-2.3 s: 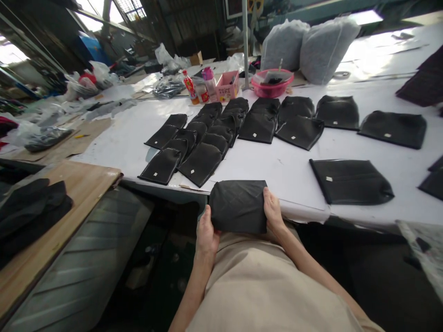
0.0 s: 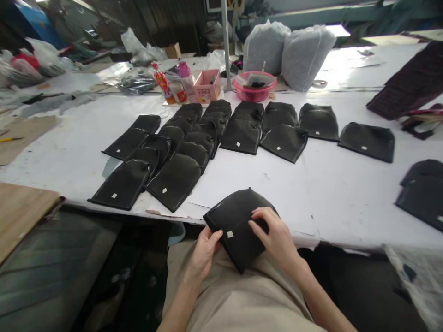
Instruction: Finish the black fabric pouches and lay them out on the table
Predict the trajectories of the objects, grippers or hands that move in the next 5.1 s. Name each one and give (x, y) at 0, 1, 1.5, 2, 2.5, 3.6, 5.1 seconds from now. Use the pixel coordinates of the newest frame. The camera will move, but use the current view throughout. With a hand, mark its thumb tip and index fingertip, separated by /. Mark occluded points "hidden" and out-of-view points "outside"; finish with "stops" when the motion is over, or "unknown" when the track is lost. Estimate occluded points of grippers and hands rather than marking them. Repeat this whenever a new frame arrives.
black fabric pouch: (240, 226) (218, 224) (218, 227) (219, 225) (231, 231) (235, 223) (218, 235)
left hand: (224, 229)/(225, 220) (197, 225)/(195, 216) (196, 226)/(195, 217) (199, 228)/(199, 219) (192, 221)/(192, 204) (193, 224)/(197, 224) (188, 226)/(191, 221)
right hand: (252, 222)/(253, 220) (251, 215)/(250, 202) (252, 219)/(247, 212) (248, 221)/(243, 216) (251, 233)/(244, 217) (265, 206)/(263, 197) (242, 222)/(250, 214)

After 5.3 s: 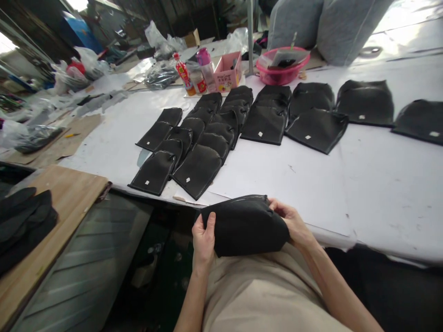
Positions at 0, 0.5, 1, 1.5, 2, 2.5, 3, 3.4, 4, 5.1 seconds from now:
black fabric pouch: (244, 226) (243, 226) (243, 227) (244, 225) (246, 226) (248, 225) (243, 230) (238, 228) (222, 223) (225, 225)
right hand: (266, 215)/(274, 217) (271, 210)/(271, 215) (271, 204)/(275, 210) (270, 204)/(277, 211) (272, 208)/(280, 215) (259, 213)/(266, 216) (255, 208)/(262, 212) (241, 213)/(246, 215) (225, 215)/(233, 212) (226, 214)/(233, 215)

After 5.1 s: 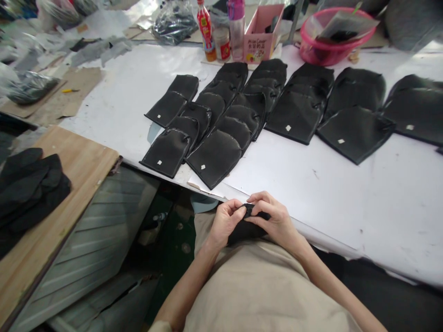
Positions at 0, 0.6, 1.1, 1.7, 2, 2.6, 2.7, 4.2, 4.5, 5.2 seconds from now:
black fabric pouch: (246, 227) (257, 228) (257, 227) (257, 228) (257, 228) (257, 227) (257, 227) (245, 216) stops
left hand: (247, 208)/(243, 214) (254, 213)/(251, 219) (254, 212)/(253, 217) (255, 213)/(254, 217) (255, 212)/(253, 217) (252, 208)/(252, 216) (258, 214)/(255, 215) (232, 203)/(228, 214) (228, 201)/(224, 214) (226, 201)/(229, 208)
right hand: (248, 217)/(256, 220) (258, 214)/(255, 203) (261, 214)/(257, 204) (260, 211)/(257, 207) (261, 221)/(259, 213) (260, 216)/(263, 216) (261, 213)/(264, 216) (260, 217)/(266, 213) (265, 207)/(270, 210) (263, 204)/(271, 208)

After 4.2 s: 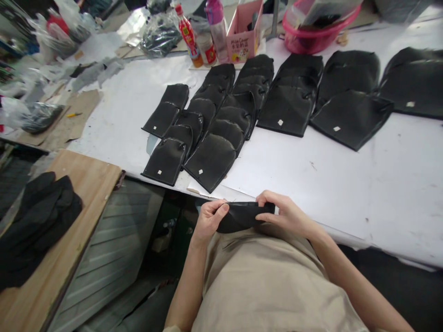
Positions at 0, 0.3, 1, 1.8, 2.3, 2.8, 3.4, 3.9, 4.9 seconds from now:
black fabric pouch: (242, 216) (243, 215) (243, 217) (242, 214) (239, 213) (243, 215) (244, 217) (245, 218) (250, 221)
left hand: (227, 205)/(226, 216) (224, 203)/(223, 216) (222, 204)/(226, 209) (221, 204)/(220, 214) (226, 210)/(221, 201) (248, 217)/(237, 219) (244, 208)/(240, 215) (247, 212)/(243, 214) (251, 216)/(246, 217)
right hand: (258, 216)/(263, 211) (260, 205)/(266, 208) (259, 203)/(267, 206) (259, 201)/(267, 203) (249, 206)/(256, 208) (249, 221)/(249, 215) (250, 218)/(255, 216) (248, 219)/(251, 219) (254, 214)/(252, 206)

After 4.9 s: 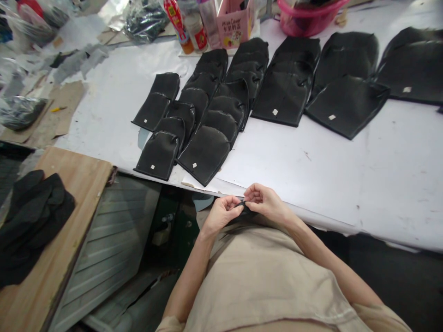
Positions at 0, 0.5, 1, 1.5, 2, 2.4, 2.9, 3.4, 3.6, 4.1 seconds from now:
black fabric pouch: (244, 212) (246, 213) (245, 214) (245, 212) (242, 213) (231, 214) (229, 213) (233, 210) (235, 207) (248, 205)
left hand: (245, 207)/(241, 208) (245, 208)/(241, 209) (244, 206)/(242, 208) (246, 210)/(242, 209) (240, 209)/(230, 214) (221, 199)/(216, 210) (210, 195)/(211, 206) (200, 189)/(204, 198) (202, 190)/(207, 198) (235, 189)/(228, 200)
right hand: (248, 206)/(246, 197) (248, 207)/(245, 200) (249, 215)/(250, 210) (247, 205)/(251, 205) (244, 209)/(249, 210) (246, 204)/(254, 205) (251, 197)/(255, 194) (256, 177)/(258, 189) (258, 173)/(264, 185) (254, 168)/(264, 179)

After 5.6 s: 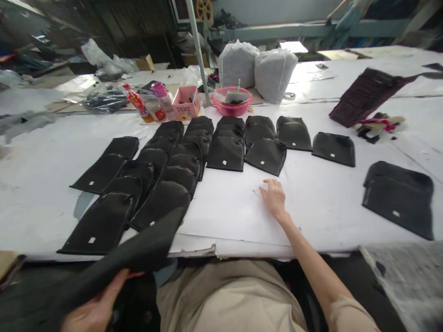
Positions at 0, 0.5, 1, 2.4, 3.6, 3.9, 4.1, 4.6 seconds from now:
black fabric pouch: (266, 156) (266, 156) hidden (280, 235) (242, 236) (257, 232) (266, 214) (225, 246)
black fabric pouch: (260, 133) (260, 133) (260, 133) (260, 159) (251, 166) stops

